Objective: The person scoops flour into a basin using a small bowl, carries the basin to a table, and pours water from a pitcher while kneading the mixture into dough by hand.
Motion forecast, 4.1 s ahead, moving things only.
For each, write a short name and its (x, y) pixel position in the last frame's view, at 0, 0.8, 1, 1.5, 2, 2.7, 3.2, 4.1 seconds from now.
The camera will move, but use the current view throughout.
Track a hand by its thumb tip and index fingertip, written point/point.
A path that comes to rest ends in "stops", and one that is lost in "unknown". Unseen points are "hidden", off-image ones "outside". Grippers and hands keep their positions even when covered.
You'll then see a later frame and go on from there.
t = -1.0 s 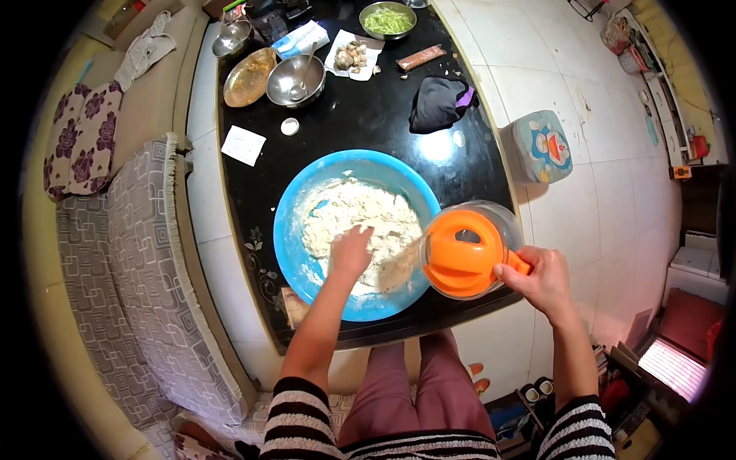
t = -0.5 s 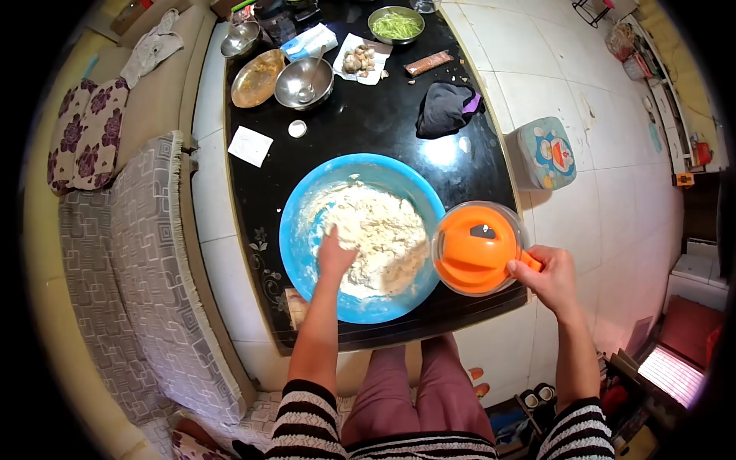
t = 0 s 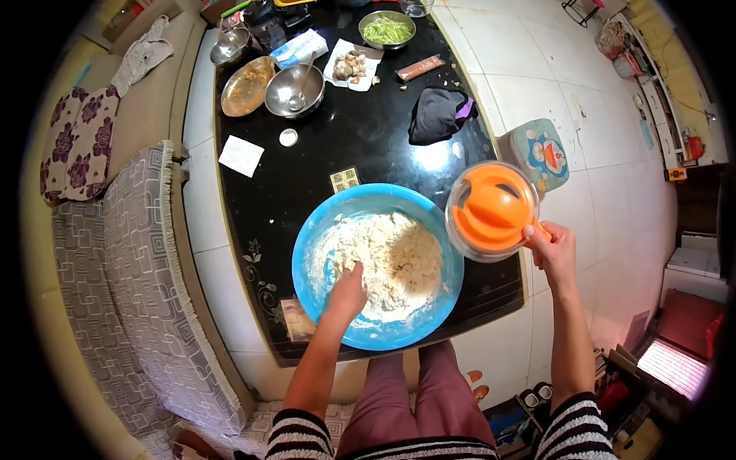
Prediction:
clear pitcher with orange lid: (492, 212) (477, 180) (477, 187) stops
left hand: (363, 289)/(359, 266) (359, 289)/(358, 274) (366, 285)/(359, 273) (357, 283)/(337, 252) (357, 275)/(340, 235) (352, 261)/(344, 220) (355, 311)/(361, 280) (360, 303)/(372, 284)
right hand: (527, 227)/(526, 243) (508, 192)/(504, 210) (507, 199)/(505, 218) (507, 255)/(505, 245) (402, 223)/(399, 226) (352, 238)/(357, 238) (383, 312)/(384, 295) (379, 321)/(384, 300)

